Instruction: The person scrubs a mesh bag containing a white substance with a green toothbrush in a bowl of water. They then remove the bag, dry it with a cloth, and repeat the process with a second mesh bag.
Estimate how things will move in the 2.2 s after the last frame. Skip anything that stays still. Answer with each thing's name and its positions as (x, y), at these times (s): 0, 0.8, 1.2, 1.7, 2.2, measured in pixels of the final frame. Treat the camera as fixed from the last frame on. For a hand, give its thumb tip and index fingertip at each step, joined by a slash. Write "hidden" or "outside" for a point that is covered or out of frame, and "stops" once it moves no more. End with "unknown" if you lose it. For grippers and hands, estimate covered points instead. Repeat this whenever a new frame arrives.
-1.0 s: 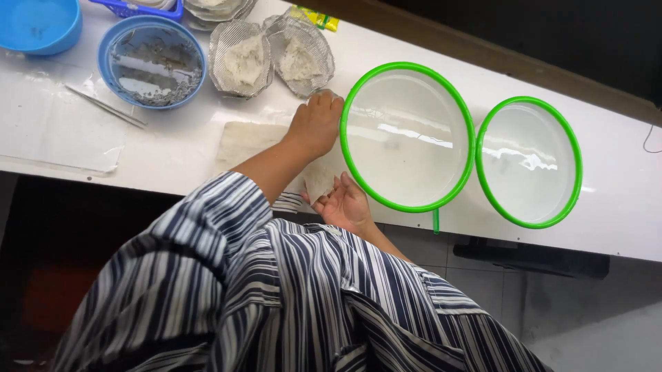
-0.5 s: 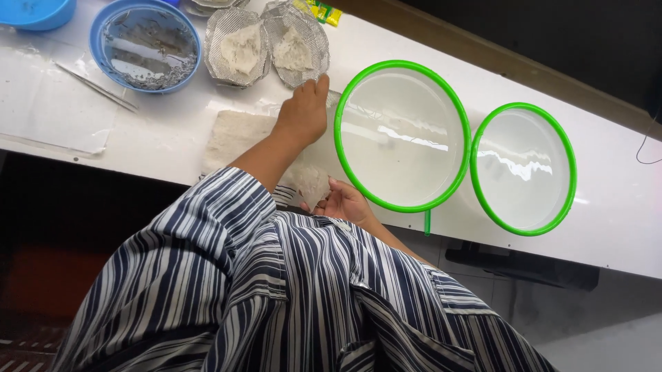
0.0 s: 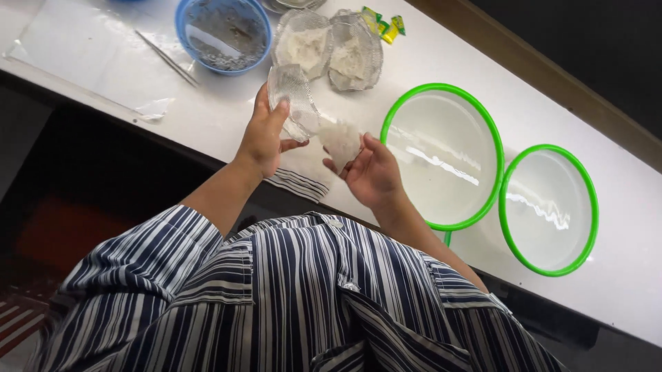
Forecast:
white fibrous clump: (339, 143) (319, 106) (317, 107) (322, 98) (300, 88)
empty wire mesh tray: (294, 101) (256, 124) (244, 133) (253, 136) (285, 136)
left hand: (284, 104)/(270, 81) (229, 131)/(230, 111) (216, 142)/(215, 121) (224, 135)/(227, 119) (261, 118)/(272, 116)
right hand: (367, 132)/(352, 136) (348, 91)/(342, 86) (322, 92)/(322, 85) (331, 93)/(331, 89) (315, 104)/(317, 92)

